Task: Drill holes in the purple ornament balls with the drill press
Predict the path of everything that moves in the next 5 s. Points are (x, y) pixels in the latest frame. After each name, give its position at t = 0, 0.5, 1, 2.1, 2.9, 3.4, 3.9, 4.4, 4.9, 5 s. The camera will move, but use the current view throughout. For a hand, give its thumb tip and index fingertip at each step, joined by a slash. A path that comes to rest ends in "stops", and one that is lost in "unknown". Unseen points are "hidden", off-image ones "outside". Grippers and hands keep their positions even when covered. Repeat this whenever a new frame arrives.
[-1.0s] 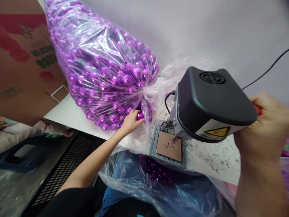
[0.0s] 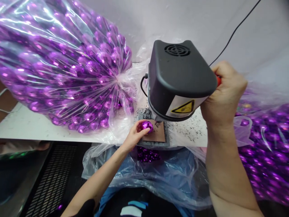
drill press lever with red knob: (218, 81) (217, 81) (216, 81) (220, 78) (218, 129) (203, 140) (208, 138) (213, 137) (219, 77) (216, 78)
purple ornament ball: (147, 127) (153, 128) (155, 128) (155, 128) (155, 128) (155, 128) (155, 128) (155, 128) (153, 152) (152, 165)
left hand: (149, 128)/(147, 121) (157, 130)/(154, 122) (158, 130)/(156, 124) (159, 130)/(156, 125) (159, 130)/(157, 124) (159, 131)/(156, 124) (159, 130)/(156, 125) (158, 130)/(156, 123) (161, 160)/(156, 140) (160, 177)/(159, 153)
right hand: (205, 71)/(206, 86) (203, 71)/(204, 83) (203, 71)/(205, 84) (200, 72)/(202, 85) (202, 113)/(202, 115) (191, 126)/(188, 127) unknown

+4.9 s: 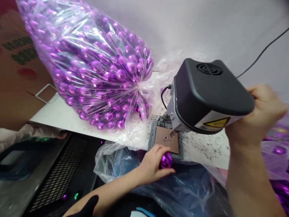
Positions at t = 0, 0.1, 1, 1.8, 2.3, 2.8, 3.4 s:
purple ornament ball: (166, 160) (163, 175) hidden hidden hidden hidden hidden
purple ornament ball: hidden hidden hidden (148, 132) (161, 136) (168, 135) (169, 137)
left hand: (175, 172)/(170, 149) (171, 190)/(171, 164) (140, 116)/(142, 113) (143, 125)/(153, 127) (165, 139)/(162, 133) (171, 139)/(169, 130) (174, 141)/(171, 133)

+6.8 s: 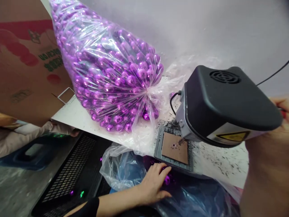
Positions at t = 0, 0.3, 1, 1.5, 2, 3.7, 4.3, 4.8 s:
drill press lever with red knob: hidden (283, 112) (283, 112) (279, 112) (280, 112) hidden (240, 181) outside
purple ornament ball: (146, 116) (146, 116) (145, 126) (167, 143) (176, 143) (176, 144) (177, 143) (178, 142)
left hand: (173, 200)/(173, 171) (152, 132)/(154, 132) (146, 126)/(148, 120) (172, 147)/(167, 139) (180, 148)/(177, 138) (182, 149)/(180, 141) (182, 148)/(180, 140) (182, 147)/(179, 138)

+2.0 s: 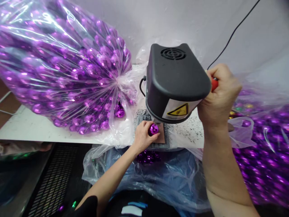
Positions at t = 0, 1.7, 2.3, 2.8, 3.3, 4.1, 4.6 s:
drill press lever with red knob: (214, 84) hidden (197, 146) (223, 106) (216, 85) stops
purple ornament ball: (154, 129) (154, 130) (154, 129) (155, 128) (146, 159) hidden hidden
purple ornament ball: (120, 112) (120, 112) (120, 112) (120, 112) (120, 112) (117, 111) (139, 135)
left hand: (157, 133)/(154, 124) (159, 133)/(156, 126) (159, 132)/(156, 126) (159, 132)/(155, 124) (151, 180)/(150, 152) (121, 117)/(119, 107) (135, 131)/(141, 129)

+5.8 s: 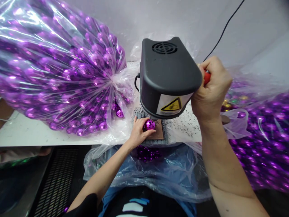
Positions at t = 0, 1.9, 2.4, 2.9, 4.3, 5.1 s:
drill press lever with red knob: (206, 78) hidden (198, 142) hidden (209, 77) (206, 77)
purple ornament ball: (119, 112) (119, 112) (119, 112) (119, 112) (115, 112) (148, 124)
left hand: (156, 130)/(151, 122) (158, 130)/(155, 122) (157, 130)/(154, 121) (156, 129)/(153, 121) (121, 112)/(119, 108) (151, 127)/(148, 119)

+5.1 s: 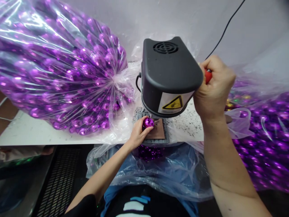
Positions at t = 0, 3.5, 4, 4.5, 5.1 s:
purple ornament ball: (149, 124) (146, 160) hidden hidden hidden
left hand: (152, 126)/(149, 118) (150, 166)/(144, 144) (92, 122)/(91, 117) (118, 121)/(121, 117) (119, 111)/(116, 103)

